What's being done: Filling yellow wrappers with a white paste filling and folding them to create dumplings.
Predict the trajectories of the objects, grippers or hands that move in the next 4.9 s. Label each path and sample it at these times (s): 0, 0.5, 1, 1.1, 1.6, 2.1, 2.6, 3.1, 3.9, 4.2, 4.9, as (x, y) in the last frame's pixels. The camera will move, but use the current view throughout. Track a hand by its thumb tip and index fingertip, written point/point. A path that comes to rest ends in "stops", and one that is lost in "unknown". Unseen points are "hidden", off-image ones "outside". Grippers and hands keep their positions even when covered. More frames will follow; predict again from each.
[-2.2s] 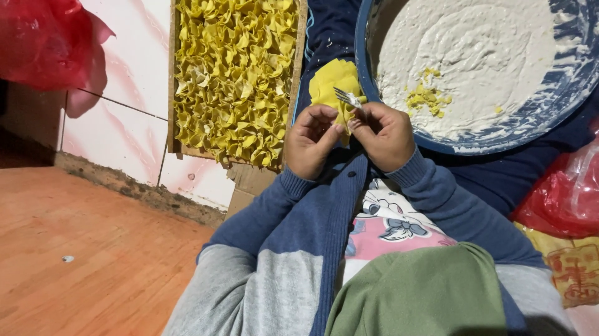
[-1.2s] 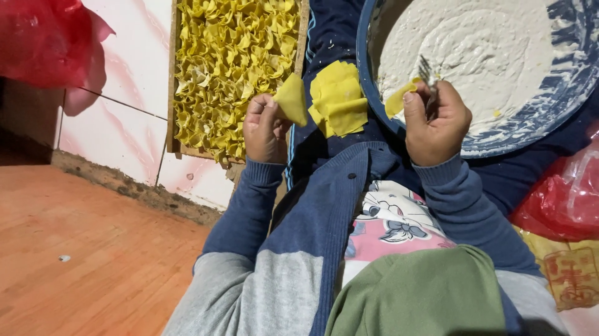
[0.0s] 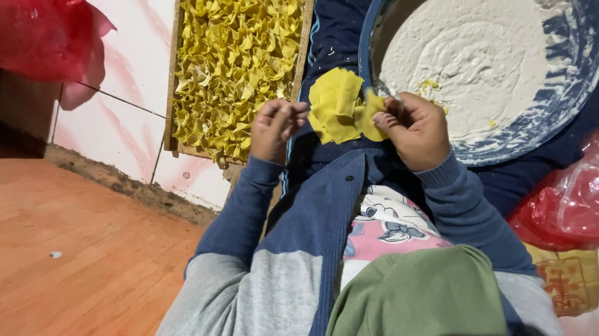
metal fork: (395, 105) (370, 93) (414, 103) (413, 105) (418, 106) (425, 106) (427, 107) (435, 104) (441, 102) stops
wooden tray of yellow dumplings: (238, 70) (238, 70) (238, 70) (238, 70) (236, 69) (246, 53) (248, 51) (250, 47) (278, 49) (278, 43) (287, 34)
yellow dumpling wrapper: (373, 117) (336, 118) hidden hidden hidden hidden hidden hidden hidden hidden hidden
left hand: (285, 106)/(285, 103) (231, 109)/(230, 109) (177, 152)/(167, 154) (176, 159)/(165, 166) (167, 145)/(167, 140) (176, 127)/(173, 131) (175, 134)/(173, 114) (167, 111)/(161, 98) (238, 137)/(239, 130) (263, 137)/(261, 129) (262, 135)/(263, 128)
right hand: (375, 114)/(381, 113) (357, 112)/(361, 101) (405, 119)/(409, 117) (407, 122)/(413, 121) (415, 125)/(416, 117) (419, 125)/(421, 120) (420, 125)/(422, 118) (424, 122)/(428, 118) (428, 123)/(430, 120) (427, 124)/(429, 116) (431, 121)/(433, 116)

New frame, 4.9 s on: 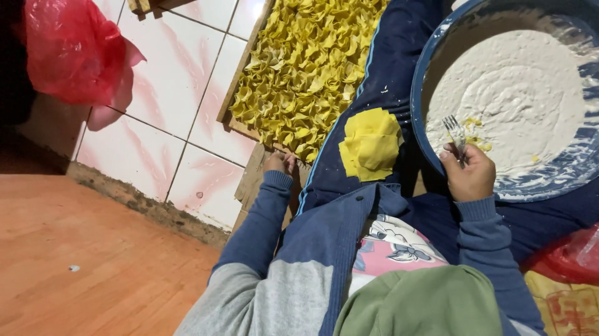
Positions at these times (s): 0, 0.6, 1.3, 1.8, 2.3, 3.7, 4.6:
metal fork: (457, 138) (456, 142) (482, 130) (382, 99) (380, 84) (410, 2) outside
wooden tray of yellow dumplings: (309, 67) (314, 48) (316, 41) (316, 31) (305, 15) outside outside
left hand: (279, 158)/(280, 152) (278, 117)/(282, 114) (295, 131)/(298, 120) (281, 119)/(278, 100) (283, 129)/(276, 110) outside outside
right hand: (446, 156)/(447, 151) (443, 157)/(446, 152) (445, 138)/(438, 130) (365, 88)/(372, 83) (360, 65)/(363, 64) outside outside

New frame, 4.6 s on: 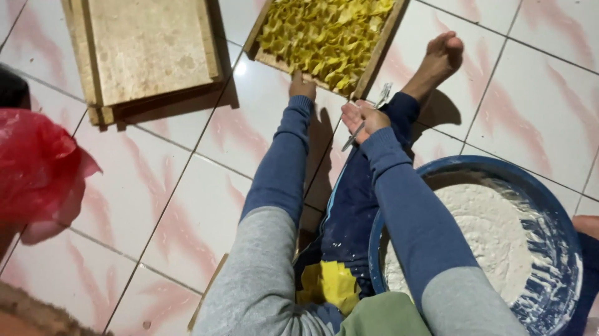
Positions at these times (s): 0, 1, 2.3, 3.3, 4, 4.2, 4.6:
metal fork: (368, 117) (349, 142) (295, 214) (428, 254) (429, 273) (426, 273) (426, 278)
wooden tray of yellow dumplings: (328, 30) (336, 67) hidden hidden hidden hidden hidden
empty wooden tray: (152, 45) (174, 96) (170, 175) (265, 198) (277, 199) stops
blue basin of white paste: (482, 247) (482, 247) (482, 247) (482, 247) (453, 210) (453, 210) (462, 214)
left hand: (310, 79)/(299, 68) (206, 144)/(199, 132) (1, 191)/(12, 165) (204, 184)/(204, 164) (289, 224)/(294, 209) (340, 235)/(344, 221) (370, 245)/(369, 225)
right hand: (362, 108)/(361, 103) (338, 143)/(331, 139) (283, 195)/(286, 198) (418, 270)/(411, 262) (431, 286)/(435, 273) (429, 287)/(433, 272) (432, 286)/(431, 276)

